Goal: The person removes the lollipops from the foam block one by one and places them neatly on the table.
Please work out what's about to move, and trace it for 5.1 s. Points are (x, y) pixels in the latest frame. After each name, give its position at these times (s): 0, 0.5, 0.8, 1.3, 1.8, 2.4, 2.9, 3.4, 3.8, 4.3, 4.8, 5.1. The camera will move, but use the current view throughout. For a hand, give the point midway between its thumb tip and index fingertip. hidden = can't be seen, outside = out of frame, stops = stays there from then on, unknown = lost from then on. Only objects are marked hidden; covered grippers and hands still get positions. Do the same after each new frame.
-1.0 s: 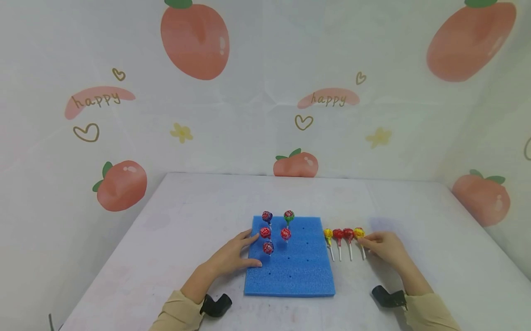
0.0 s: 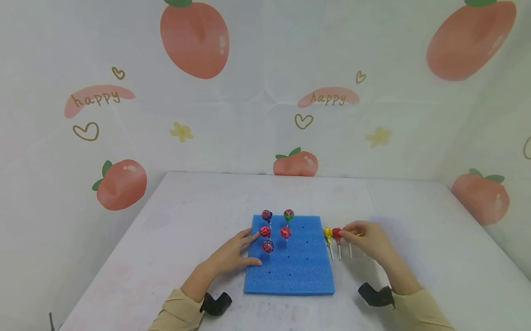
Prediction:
pink lollipop: (285, 234) (285, 234) (285, 234) (285, 234) (285, 234) (286, 235) (287, 233) (290, 231) (294, 230) (301, 228) (307, 228) (312, 227)
right hand: (340, 236) (315, 235) (301, 238) (288, 241) (283, 241) (282, 240) (283, 237) (287, 238) (292, 238) (298, 236) (305, 237) (309, 236)

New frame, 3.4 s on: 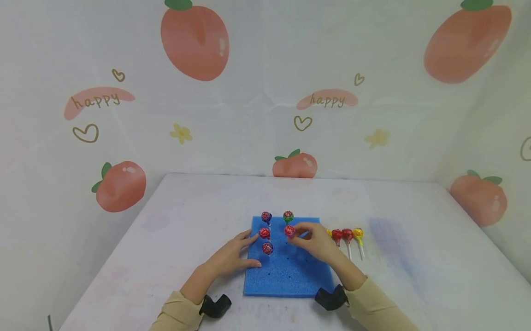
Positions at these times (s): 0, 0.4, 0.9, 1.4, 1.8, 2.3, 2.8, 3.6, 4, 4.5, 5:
pink lollipop: (290, 233) (294, 232) (300, 229) (307, 229) (312, 229) (320, 228) (331, 226) (350, 223) (363, 223) (367, 227) (369, 229)
right hand: (286, 240) (291, 239) (298, 237) (304, 239) (309, 238) (317, 236) (327, 234) (348, 231) (360, 232) (368, 236) (369, 239)

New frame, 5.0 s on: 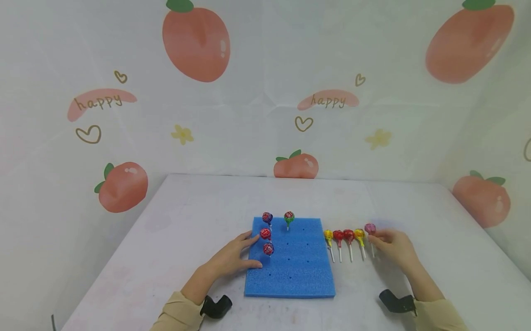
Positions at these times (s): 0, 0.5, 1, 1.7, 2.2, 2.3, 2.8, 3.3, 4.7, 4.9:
right hand: (371, 240) (373, 242) (374, 244) (372, 245) (372, 245) (372, 245) (374, 241) (361, 231) (294, 225) (289, 225)

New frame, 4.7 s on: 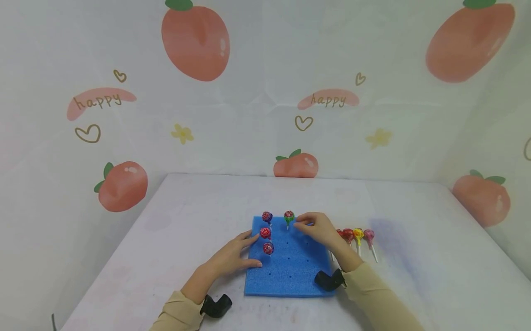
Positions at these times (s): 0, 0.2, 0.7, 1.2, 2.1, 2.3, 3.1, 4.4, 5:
green lollipop: (289, 218) (289, 218) (288, 218) (289, 218) (294, 215) (295, 216) (302, 218) (324, 220) (330, 221)
right hand: (293, 225) (289, 225) (284, 228) (284, 226) (288, 225) (290, 226) (298, 228) (321, 231) (329, 232)

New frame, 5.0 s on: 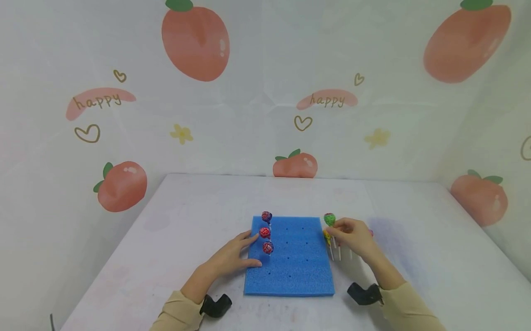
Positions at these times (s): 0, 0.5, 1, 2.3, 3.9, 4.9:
green lollipop: (329, 221) (341, 221) (351, 220) (371, 223) (380, 235) (378, 236)
right hand: (328, 232) (339, 232) (349, 232) (369, 234) (381, 244) (379, 246)

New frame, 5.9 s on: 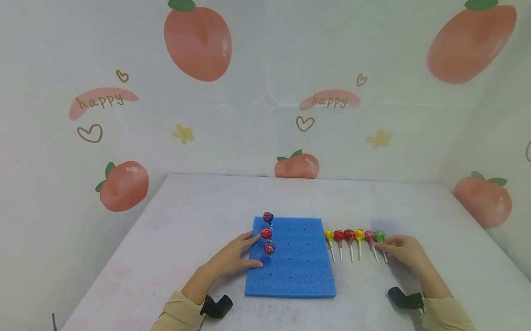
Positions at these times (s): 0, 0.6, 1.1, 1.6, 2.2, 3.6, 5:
right hand: (381, 247) (382, 244) (382, 234) (347, 232) (303, 242) (265, 258) (272, 251)

